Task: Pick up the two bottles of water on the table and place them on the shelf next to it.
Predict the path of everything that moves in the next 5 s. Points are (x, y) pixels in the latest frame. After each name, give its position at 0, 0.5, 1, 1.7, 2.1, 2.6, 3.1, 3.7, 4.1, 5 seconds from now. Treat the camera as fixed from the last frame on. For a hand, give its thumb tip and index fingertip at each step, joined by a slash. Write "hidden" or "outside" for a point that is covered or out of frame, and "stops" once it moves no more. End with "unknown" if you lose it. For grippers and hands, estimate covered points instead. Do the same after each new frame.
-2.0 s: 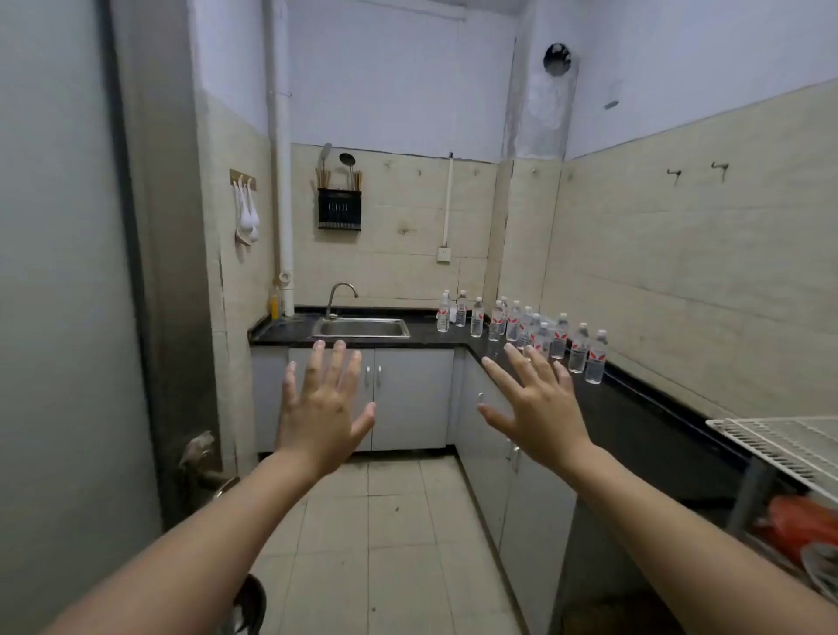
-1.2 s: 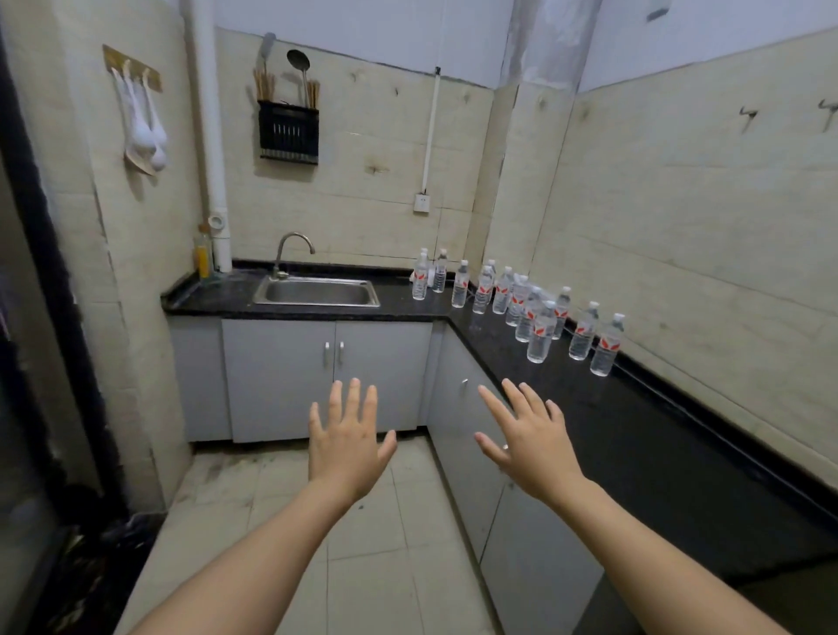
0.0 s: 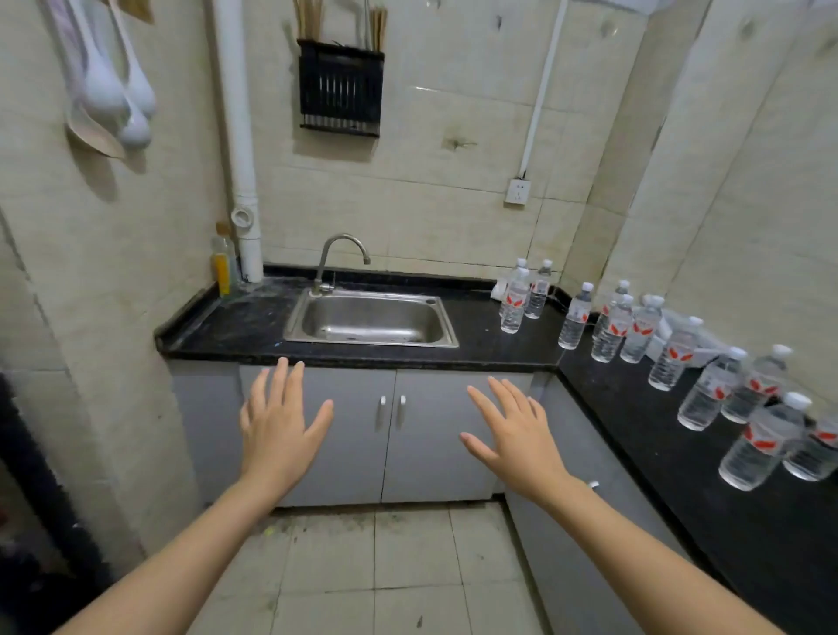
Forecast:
clear water bottle with white cap and red label: (513, 302) (513, 302) (513, 302) (513, 302) (513, 302) (515, 302) (537, 317) (540, 317) (544, 323) (637, 421)
clear water bottle with white cap and red label: (515, 281) (515, 281) (515, 281) (515, 281) (515, 281) (515, 281) (514, 283) (514, 291) (509, 299) (598, 363)
left hand: (325, 400)/(295, 362) (430, 376)/(411, 354) (441, 352)/(426, 340) (446, 315)/(437, 309) (470, 309)/(460, 304) (483, 300)/(470, 292) (522, 285)/(505, 270) (520, 288)/(517, 279) (513, 298)/(517, 284) (603, 355)/(622, 348)
right hand: (461, 429)/(469, 381) (500, 394)/(516, 366) (498, 363)/(515, 351) (497, 331)/(514, 325) (508, 322)/(529, 313) (504, 299)/(522, 292) (524, 312)/(542, 312) (527, 314)/(544, 307) (533, 319)/(551, 312) (621, 403)/(655, 407)

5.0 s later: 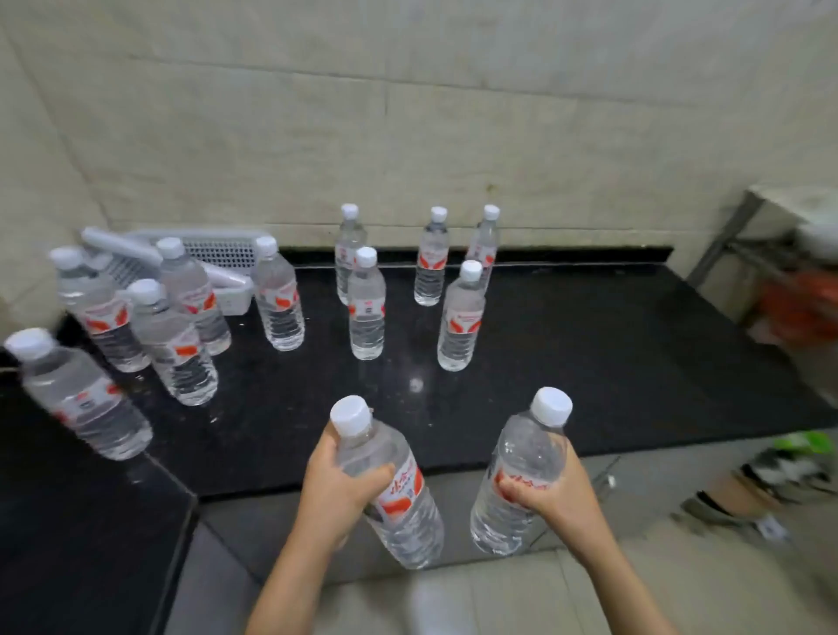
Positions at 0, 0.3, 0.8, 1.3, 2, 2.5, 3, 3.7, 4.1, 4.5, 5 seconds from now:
clear water bottle with white cap and red label: (520, 478) (707, 495) outside outside outside outside outside outside stops
clear water bottle with white cap and red label: (390, 487) (593, 472) (781, 440) outside outside outside outside outside outside outside outside
left hand: (396, 477)/(379, 421) (604, 461)/(594, 415) (802, 429)/(797, 399) outside outside outside outside outside outside outside outside
right hand: (496, 491)/(518, 444) (682, 505)/(706, 471) outside outside outside outside outside outside outside outside outside

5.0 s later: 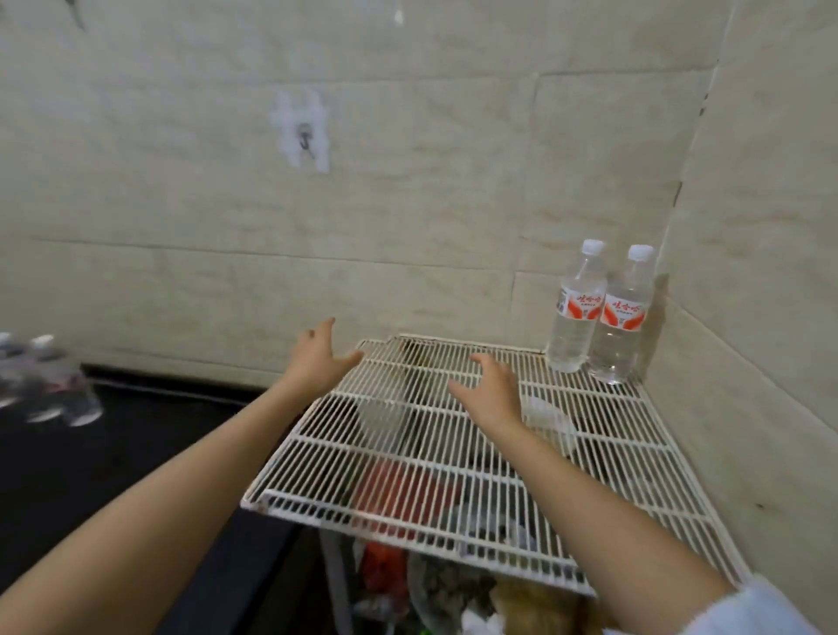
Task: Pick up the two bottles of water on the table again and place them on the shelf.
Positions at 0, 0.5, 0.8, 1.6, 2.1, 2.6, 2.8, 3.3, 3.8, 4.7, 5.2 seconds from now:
left hand: (361, 348)/(329, 316) outside unknown
right hand: (448, 379)/(470, 354) (57, 520)/(114, 447) outside outside outside outside outside outside outside outside outside

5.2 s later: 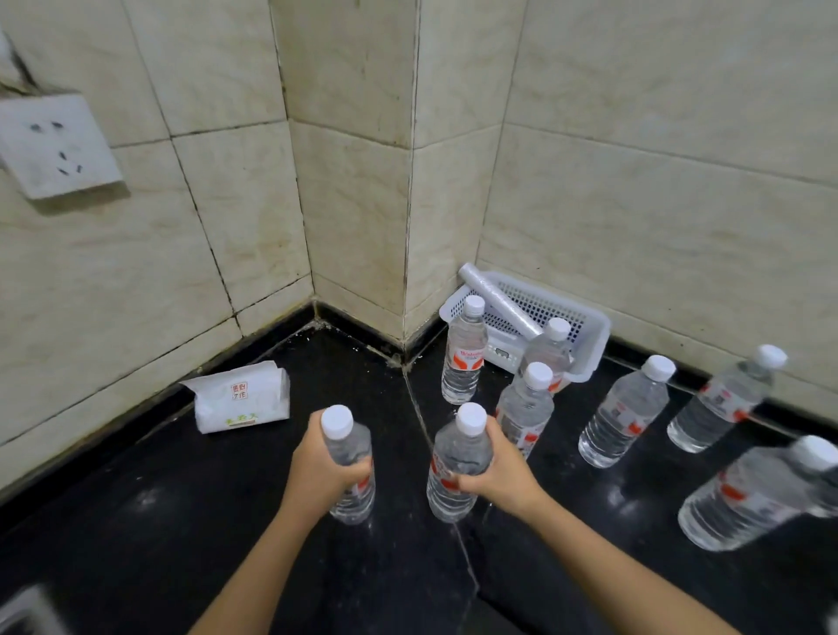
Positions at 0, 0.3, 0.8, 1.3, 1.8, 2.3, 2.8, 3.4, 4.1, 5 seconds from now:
clear water bottle with white cap and red label: (457, 465) (511, 520) outside hidden hidden hidden hidden hidden hidden hidden
clear water bottle with white cap and red label: (347, 466) (402, 515) outside hidden hidden hidden hidden hidden hidden hidden
left hand: (369, 460)/(345, 417) (422, 516)/(408, 475) outside unknown
right hand: (446, 483)/(457, 423) (497, 540)/(521, 471) outside unknown

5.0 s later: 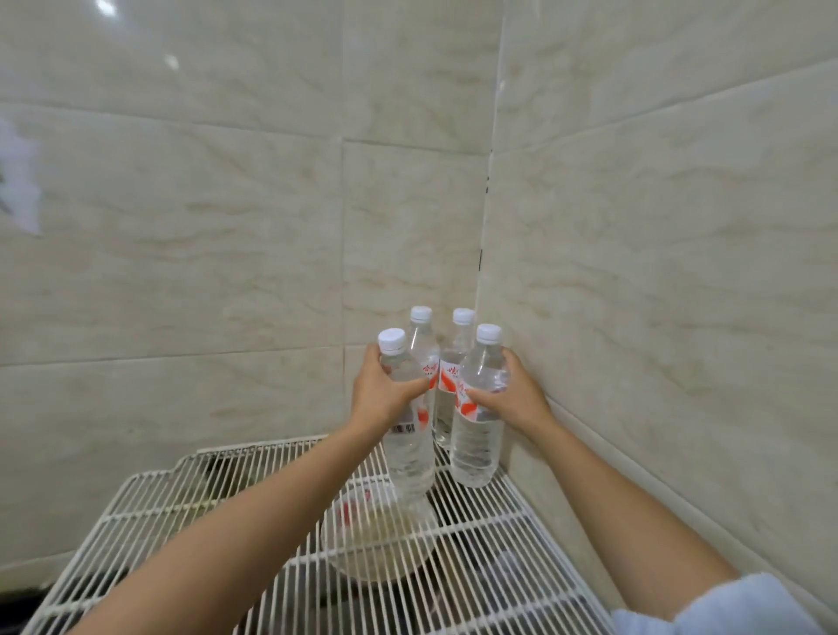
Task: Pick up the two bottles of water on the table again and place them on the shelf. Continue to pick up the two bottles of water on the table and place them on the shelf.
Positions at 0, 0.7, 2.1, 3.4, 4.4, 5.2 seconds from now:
clear water bottle with white cap and red label: (405, 414) (423, 410) hidden hidden hidden hidden
left hand: (432, 379)/(401, 347) (439, 399)/(396, 364) unknown
right hand: (461, 394)/(480, 354) (462, 408)/(502, 362) unknown

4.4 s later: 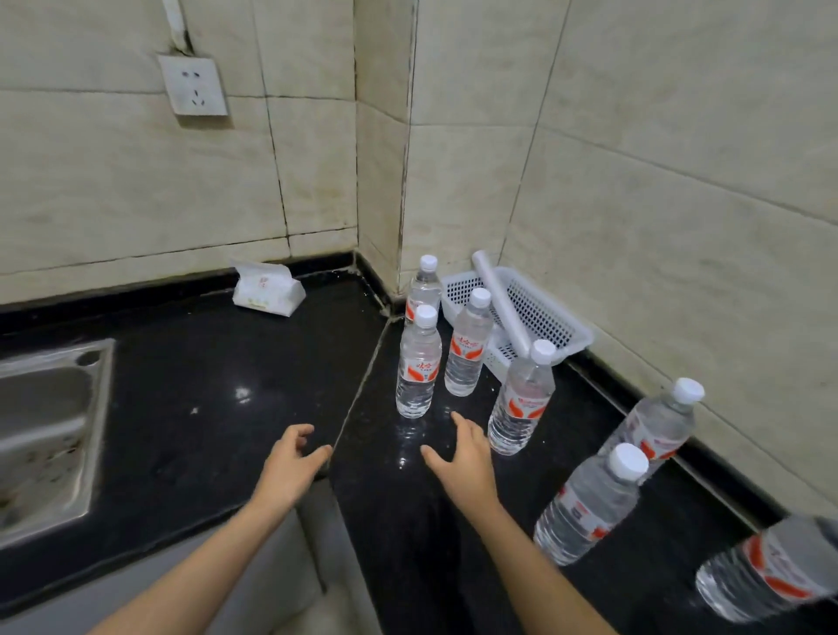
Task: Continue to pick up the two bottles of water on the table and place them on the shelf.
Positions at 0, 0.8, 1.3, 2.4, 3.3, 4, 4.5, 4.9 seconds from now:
clear water bottle with white cap and red label: (418, 364) (418, 362) (419, 366) (486, 562) hidden hidden hidden hidden
clear water bottle with white cap and red label: (422, 293) (422, 293) (412, 296) (381, 408) hidden hidden hidden hidden
left hand: (328, 447)/(314, 430) (399, 332)/(387, 303) (427, 311)/(426, 281) (400, 435)/(410, 378) unknown
right hand: (422, 444)/(454, 408) (396, 365)/(431, 333) (395, 363)/(432, 345) (446, 553)/(510, 540) unknown

